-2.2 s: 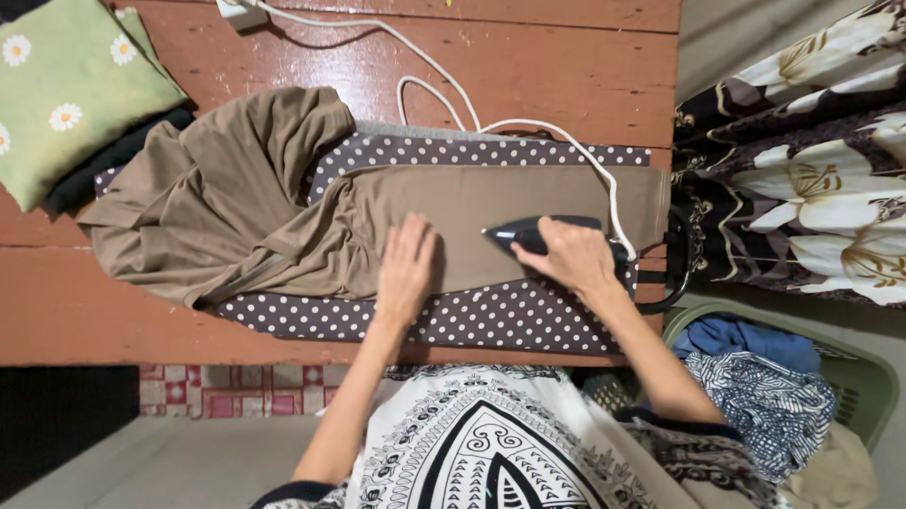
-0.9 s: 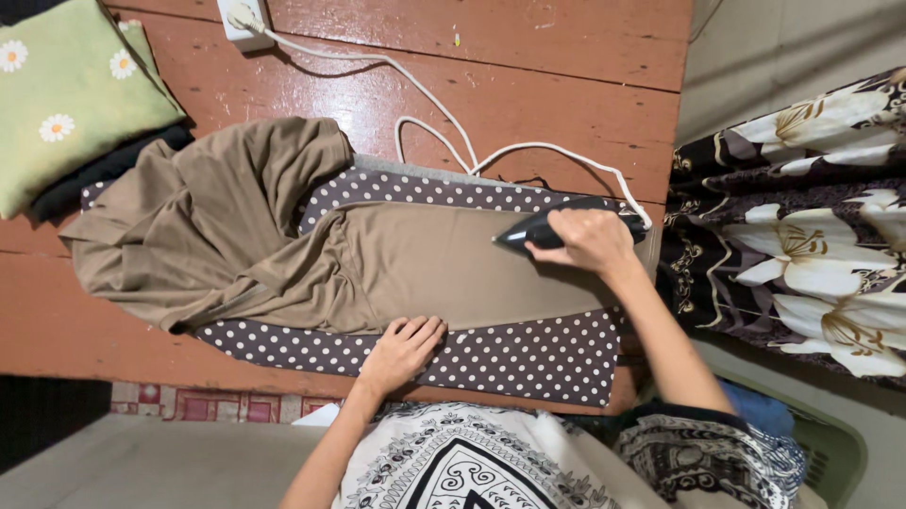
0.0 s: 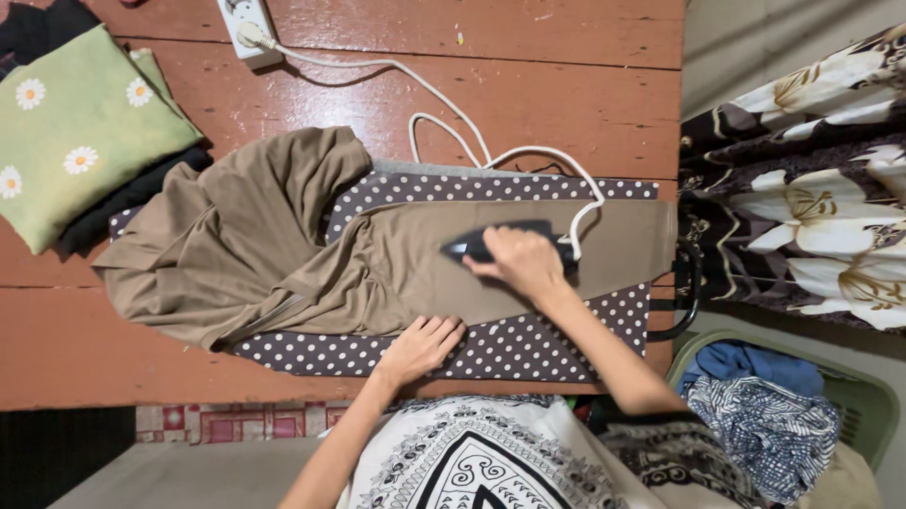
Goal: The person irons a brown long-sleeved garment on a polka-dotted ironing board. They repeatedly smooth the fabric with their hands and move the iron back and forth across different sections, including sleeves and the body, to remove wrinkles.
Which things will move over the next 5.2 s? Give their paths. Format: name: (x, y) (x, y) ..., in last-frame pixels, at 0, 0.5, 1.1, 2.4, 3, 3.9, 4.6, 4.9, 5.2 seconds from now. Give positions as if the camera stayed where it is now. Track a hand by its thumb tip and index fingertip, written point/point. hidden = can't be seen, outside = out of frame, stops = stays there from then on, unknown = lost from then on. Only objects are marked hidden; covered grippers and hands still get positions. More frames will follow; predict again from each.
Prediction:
black clothes iron: (507, 247) (499, 235) (484, 217) (488, 300) (479, 309) (473, 336) (429, 304) (407, 255) (417, 284)
left hand: (445, 348)/(460, 323) (446, 350)/(459, 326) (444, 351)/(458, 329) (385, 276)/(380, 246) (404, 337)/(402, 317) (386, 272)/(375, 240) (374, 279)/(368, 244) (369, 282)/(364, 247) (363, 262)/(348, 235)
right hand: (466, 262)/(501, 251) (458, 246)/(493, 233) (441, 213)/(479, 206) (449, 324)/(480, 308) (442, 338)/(471, 320) (434, 343)/(467, 332) (400, 296)/(430, 289) (375, 242)/(406, 238) (386, 272)/(417, 268)

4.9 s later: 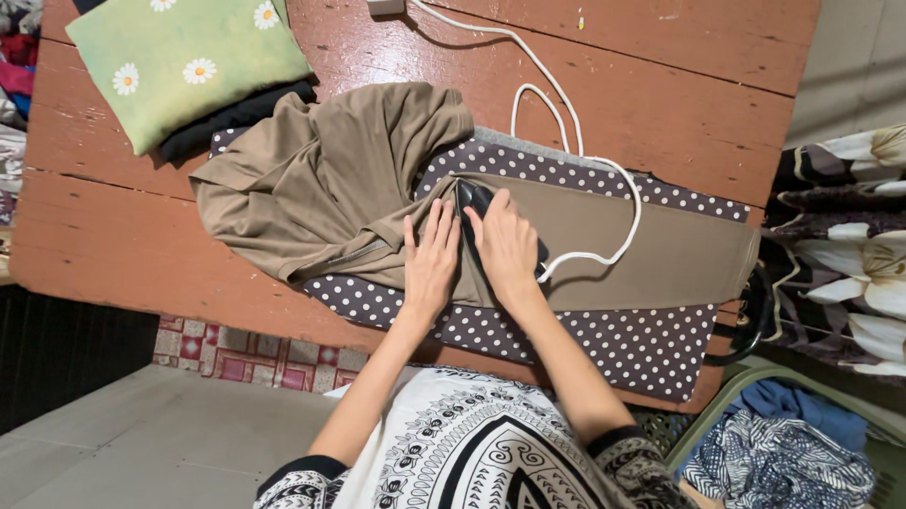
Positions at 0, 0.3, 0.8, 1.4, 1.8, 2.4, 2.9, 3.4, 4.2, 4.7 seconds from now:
black clothes iron: (497, 230) (502, 261) (509, 259) (512, 249) (520, 201) (532, 172) (558, 254) (548, 263) (640, 209) (657, 255)
left hand: (446, 249)/(451, 212) (447, 228)/(440, 197) (434, 188)/(437, 168) (435, 184)/(439, 158) (475, 250)/(461, 215) (467, 244)/(458, 210) (456, 249)/(459, 209) (452, 247)/(455, 206) (526, 279)/(503, 241) (521, 279)/(500, 242)
right hand: (468, 210)/(499, 213) (474, 242)/(506, 245) (481, 242)/(513, 245) (479, 237)/(509, 232) (488, 187)/(517, 178) (492, 162)/(527, 152) (525, 286)/(544, 259) (514, 292)/(530, 263) (596, 200)/(637, 193) (614, 262)/(650, 253)

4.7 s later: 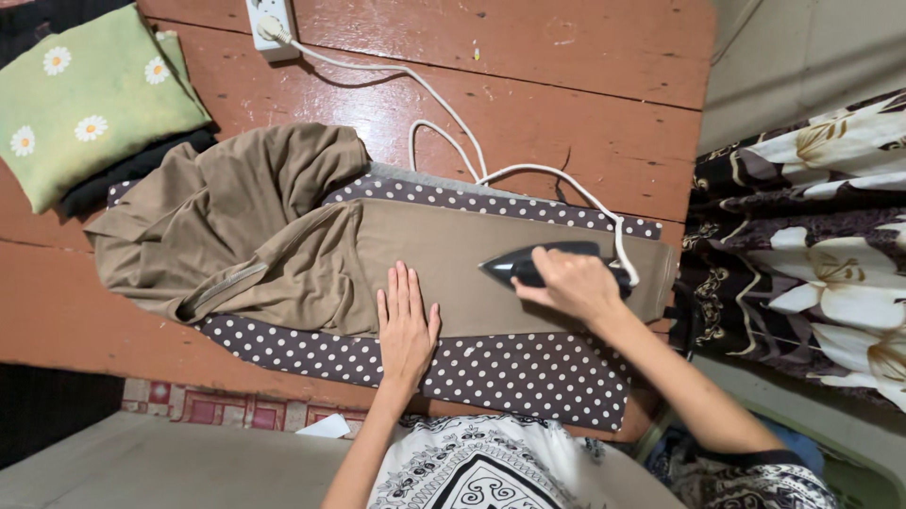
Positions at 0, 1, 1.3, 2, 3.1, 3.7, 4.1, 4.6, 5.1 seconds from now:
black clothes iron: (555, 269) (611, 290) (552, 312) (638, 293) (640, 149) (571, 140) (594, 131) stops
brown long-sleeved garment: (320, 254) (320, 254) (314, 257) (323, 254) (323, 254) (323, 254) (317, 244) (285, 254) (306, 304)
left hand: (436, 305)/(409, 270) (425, 266)/(402, 227) (368, 275)/(350, 240) (482, 296)/(472, 256) (430, 317)/(421, 287) (321, 310)/(339, 298) (314, 270)/(338, 302) (288, 327)/(314, 312) (157, 366)/(159, 352)
right hand: (515, 279)/(549, 267) (561, 269)/(595, 270) (496, 319)/(522, 307) (575, 286)/(608, 282) (659, 135)/(665, 144) (621, 158)/(624, 154) (452, 273)/(452, 252) (326, 203)/(289, 159) (411, 296)/(419, 291)

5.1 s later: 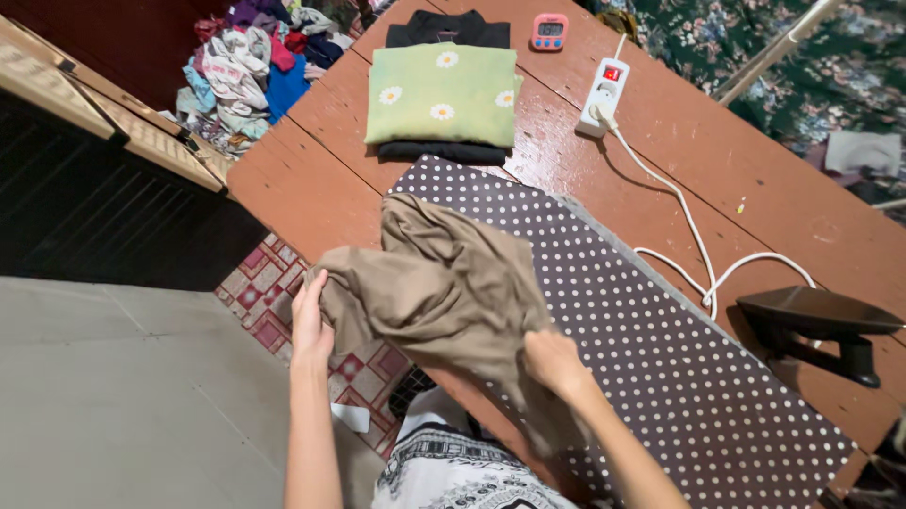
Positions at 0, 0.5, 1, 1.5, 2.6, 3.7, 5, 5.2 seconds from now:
brown long-sleeved garment: (450, 300) (448, 299) (481, 267) (488, 264) (485, 274) (505, 280) (502, 262) (485, 251)
left hand: (322, 272)/(326, 262) (317, 251)/(326, 244) (316, 192)/(322, 181) (524, 274)/(525, 229) (482, 300)/(486, 286) (493, 341)/(518, 320) (541, 285)/(551, 246) (514, 267)/(525, 233)
right hand: (527, 349)/(536, 350) (520, 247)/(526, 254) (612, 350)/(663, 312) (651, 358)/(704, 364) (733, 480)/(706, 462) (758, 481)/(777, 487) (728, 450)/(756, 446) (679, 410)/(707, 386)

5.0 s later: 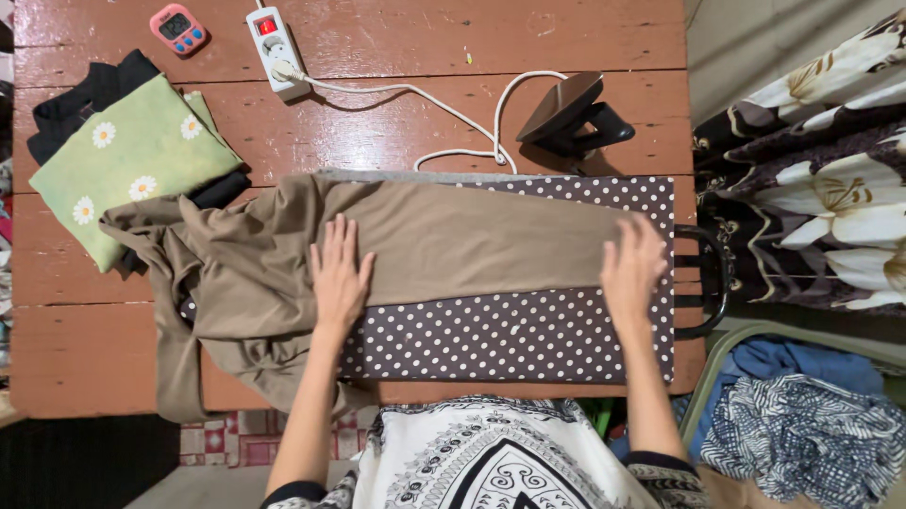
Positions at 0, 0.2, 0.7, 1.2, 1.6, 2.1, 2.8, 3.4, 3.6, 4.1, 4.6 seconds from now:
black clothes iron: (572, 119) (572, 119) (576, 129) (592, 273) (612, 271) (640, 265) (588, 254) (620, 229) (622, 224) (634, 208) (597, 260)
brown long-sleeved garment: (328, 266) (311, 268) (313, 283) (313, 283) (313, 283) (313, 283) (313, 283) (313, 283) (313, 283) (313, 283) (329, 276)
left hand: (374, 254)/(350, 219) (342, 260)/(322, 227) (467, 278)/(453, 251) (450, 255)/(432, 225) (451, 256)/(433, 223) (447, 254)/(430, 220) (564, 325)/(578, 301) (562, 327)/(577, 295) (561, 327)/(578, 295) (597, 328)/(601, 283) (482, 283)/(487, 263)
right hand: (608, 246)/(621, 225) (552, 250)/(555, 215) (585, 133)/(598, 119) (572, 313)/(578, 282) (573, 299)/(604, 279) (605, 256)/(640, 247) (546, 266)/(575, 248) (580, 244)/(610, 227) (580, 232)/(611, 217) (595, 199)/(625, 175) (559, 288)/(582, 263)

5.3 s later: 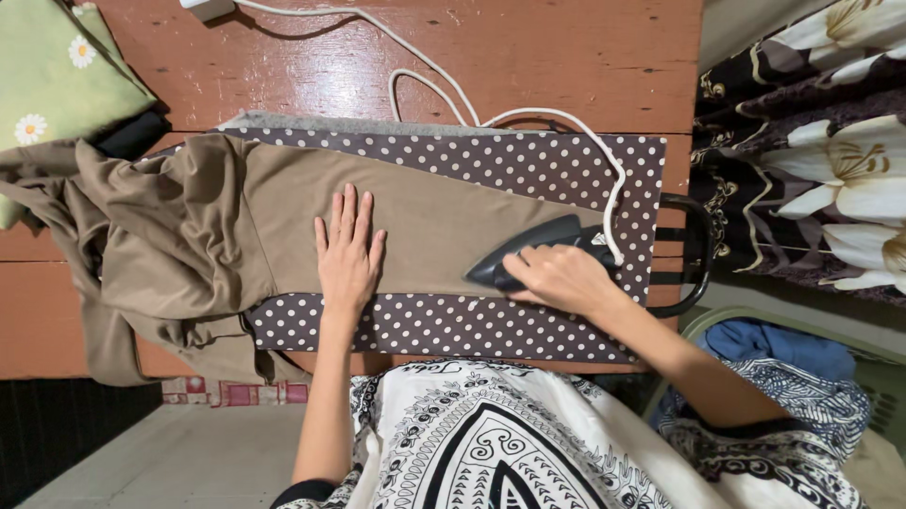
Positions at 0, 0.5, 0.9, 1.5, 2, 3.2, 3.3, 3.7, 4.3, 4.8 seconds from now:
black clothes iron: (541, 257) (506, 284) (523, 277) (544, 238) (553, 228) (519, 193) (519, 193) (535, 229) (513, 217) (504, 224)
left hand: (383, 232)/(366, 192) (384, 228)/(367, 188) (382, 225)/(366, 186) (380, 224)/(364, 186) (479, 296)/(490, 271) (497, 314)/(509, 282) (496, 313)/(508, 282) (498, 314)/(504, 289) (498, 308)/(503, 295) (472, 301)/(477, 288)
right hand: (507, 296)/(523, 266) (480, 327)/(489, 293) (487, 302)/(510, 279) (501, 245)/(538, 234) (514, 234)/(544, 217) (476, 188)/(511, 172) (474, 187)/(508, 171) (495, 244)/(521, 223) (468, 226)/(502, 208) (462, 236)/(497, 219)

